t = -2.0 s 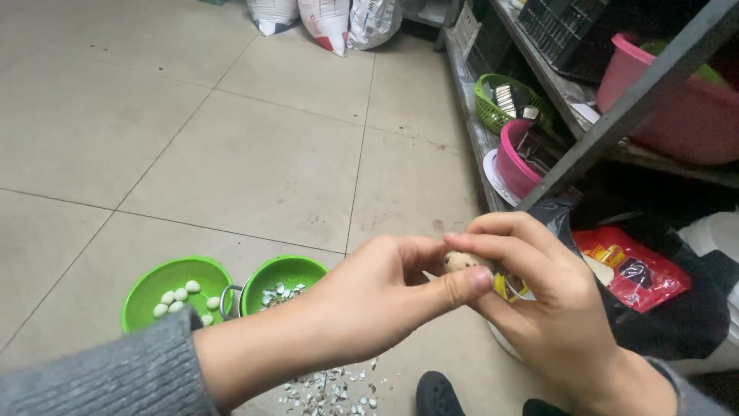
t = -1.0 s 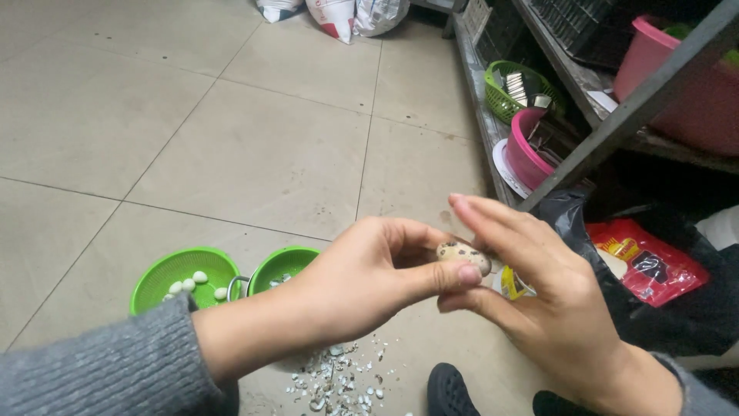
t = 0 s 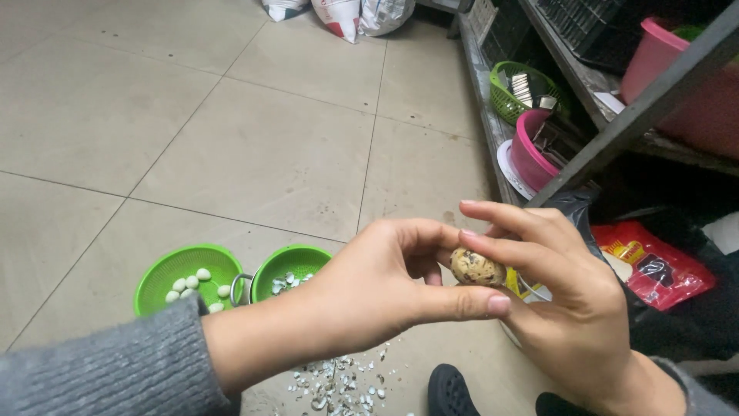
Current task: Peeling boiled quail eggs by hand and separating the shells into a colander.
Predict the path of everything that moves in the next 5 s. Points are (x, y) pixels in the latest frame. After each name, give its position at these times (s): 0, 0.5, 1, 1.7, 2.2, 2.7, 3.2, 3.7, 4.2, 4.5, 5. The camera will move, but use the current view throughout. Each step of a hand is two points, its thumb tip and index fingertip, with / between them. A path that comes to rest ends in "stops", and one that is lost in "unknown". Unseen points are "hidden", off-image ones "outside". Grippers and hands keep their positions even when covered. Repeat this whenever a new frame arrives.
quail egg: (477, 267) (477, 253) (458, 251) (469, 254) (463, 227) (470, 241) (480, 251) (462, 225) (473, 245) (475, 247) (468, 215)
left hand: (503, 303)/(492, 276) (504, 280)/(505, 252) (456, 279)/(466, 240) (466, 280)/(490, 237) (476, 254)/(468, 207) (479, 263)/(476, 225) (483, 269)/(488, 240) (471, 255)/(462, 204) (484, 272)/(481, 232) (485, 273)/(483, 233) (472, 241)/(467, 198)
right hand: (475, 276)/(467, 239) (472, 274)/(482, 211) (473, 268)/(479, 241) (494, 250)/(501, 255) (493, 251)/(507, 257) (494, 250)/(497, 194) (514, 231)/(498, 232) (541, 258)/(501, 262) (505, 243)/(493, 233) (510, 235)/(498, 229) (545, 233)/(516, 296)

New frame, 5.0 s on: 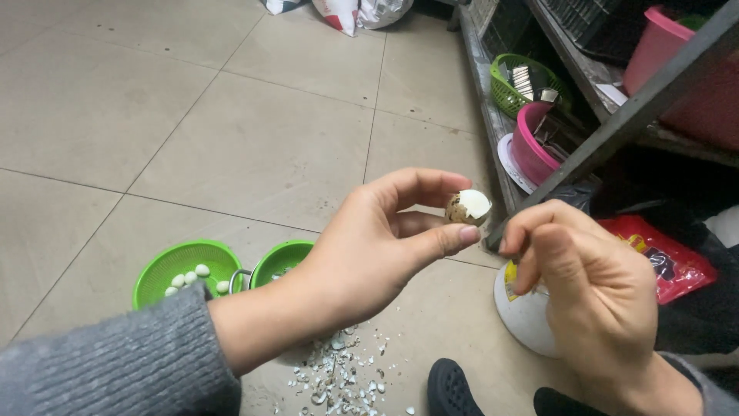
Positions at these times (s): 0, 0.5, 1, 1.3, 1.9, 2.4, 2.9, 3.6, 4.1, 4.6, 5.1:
quail egg: (468, 208) (475, 212) (477, 221) (477, 224) (471, 224) (460, 208) (459, 202) (474, 236) (457, 208) (463, 225) (461, 241)
left hand: (472, 235)/(467, 191) (473, 237)/(484, 186) (479, 247)/(491, 197) (479, 249)/(488, 201) (478, 254)/(476, 206) (474, 236)/(450, 190) (462, 214)/(455, 188) (477, 244)/(485, 220) (449, 202)/(450, 183) (466, 218)/(472, 207) (474, 219)/(474, 236)
right hand: (547, 227)/(517, 291) (490, 238)/(506, 192) (494, 237)/(510, 226) (490, 240)/(508, 231) (497, 235)/(500, 240) (500, 243)/(501, 247) (468, 276)/(499, 258) (523, 209)/(512, 219) (478, 268)/(463, 269) (485, 235)/(484, 209) (482, 233)/(484, 235)

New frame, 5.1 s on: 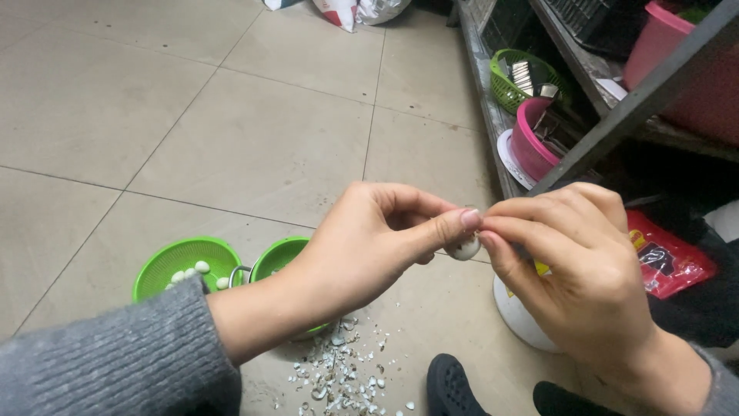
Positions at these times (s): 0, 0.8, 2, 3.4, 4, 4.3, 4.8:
quail egg: (463, 238) (462, 225) (464, 235) (465, 221) (467, 232) (468, 231) (436, 182)
left hand: (476, 216)/(476, 233) (464, 226)/(475, 209) (476, 218)/(469, 223) (473, 226)/(471, 203) (475, 229)/(470, 215) (464, 231)/(478, 214) (423, 184)/(435, 162)
right hand: (483, 230)/(486, 232) (512, 211)/(501, 228) (488, 231)/(482, 230) (484, 236)/(487, 209) (490, 225)/(491, 224) (510, 210)/(504, 216) (577, 201)/(535, 223)

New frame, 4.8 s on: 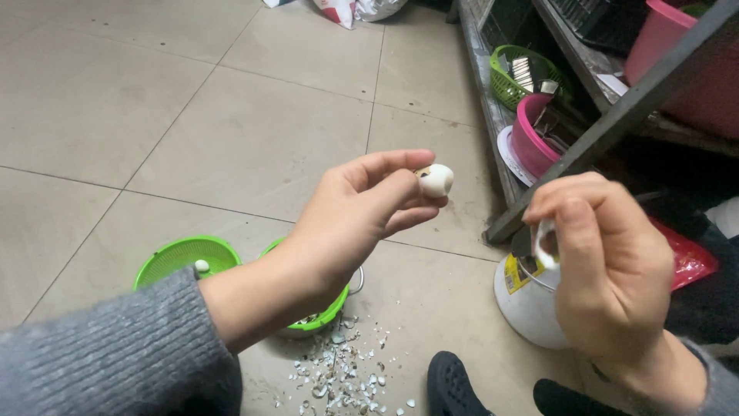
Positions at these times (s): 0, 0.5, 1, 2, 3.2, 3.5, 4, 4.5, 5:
quail egg: (434, 180) (461, 202) (466, 229) (452, 200) (471, 232) (476, 232) (466, 220) (464, 225) (462, 228)
left hand: (420, 182)/(433, 160) (455, 209)/(465, 182) (473, 223)/(469, 214) (459, 198)/(455, 178) (481, 247)/(473, 216) (475, 240)/(481, 212) (466, 229)/(473, 199) (473, 236)/(470, 181) (476, 243)/(470, 198)
right hand: (577, 198)/(534, 221) (493, 222)/(505, 200) (487, 217)/(482, 215) (596, 220)/(540, 262) (491, 221)/(506, 232) (525, 213)/(529, 222) (503, 224)/(512, 209) (488, 221)/(483, 218) (482, 225)/(502, 227)

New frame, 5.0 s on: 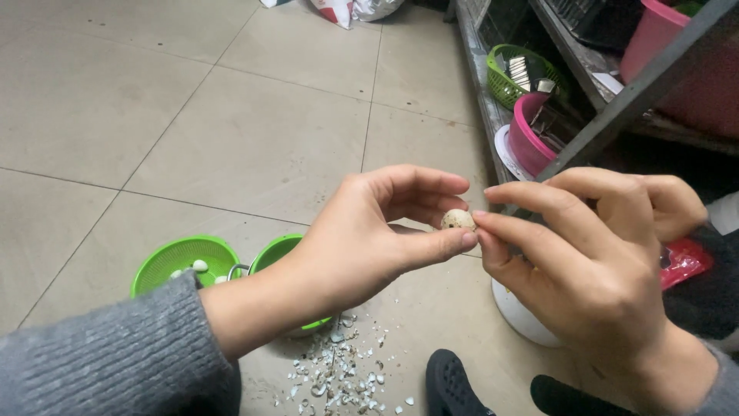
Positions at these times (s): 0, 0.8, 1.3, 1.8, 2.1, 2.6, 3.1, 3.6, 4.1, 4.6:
quail egg: (458, 224) (458, 215) (461, 229) (467, 233) (470, 238) (475, 232) (460, 213) (460, 225) (463, 227) (461, 237)
left hand: (472, 239)/(466, 195) (467, 217)/(467, 197) (468, 242)/(471, 195) (476, 242)/(467, 213) (477, 245)/(467, 216) (479, 237)/(480, 215) (453, 213)/(465, 181) (471, 233)/(475, 200) (475, 236)/(466, 210) (475, 241)/(465, 222)
right hand: (478, 221)/(498, 223) (558, 216)/(528, 274) (483, 229)/(477, 207) (485, 219)/(482, 219) (483, 222)/(491, 231) (493, 219)/(497, 231) (580, 191)/(525, 235) (485, 218)/(484, 205) (483, 218)/(491, 222) (480, 213)/(493, 236)

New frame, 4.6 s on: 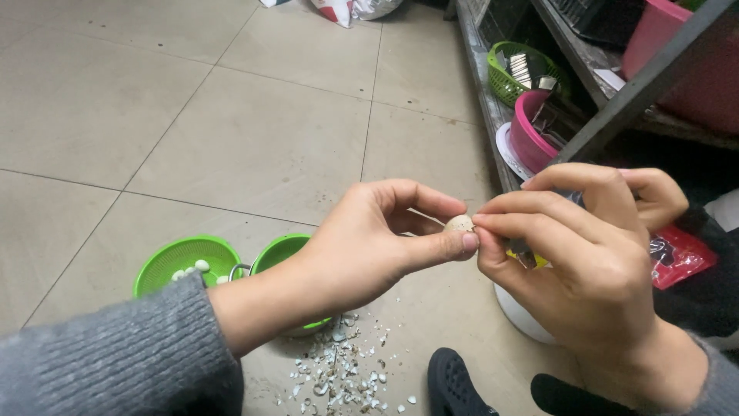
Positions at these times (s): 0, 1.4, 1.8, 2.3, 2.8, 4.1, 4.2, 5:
quail egg: (461, 233) (461, 221) (463, 227) (469, 221) (463, 223) (469, 225) (468, 224) (456, 219)
left hand: (475, 237)/(464, 219) (474, 233)/(474, 192) (475, 241)/(473, 200) (458, 220)/(474, 194) (466, 218)/(470, 203) (463, 218)/(475, 190) (462, 205)/(477, 188) (442, 184)/(472, 172)
right hand: (480, 210)/(492, 233) (483, 214)/(480, 203) (481, 211)/(483, 218) (511, 200)/(497, 210) (506, 208)/(495, 216) (503, 208)/(499, 216) (525, 198)/(512, 206) (476, 233)/(492, 218)

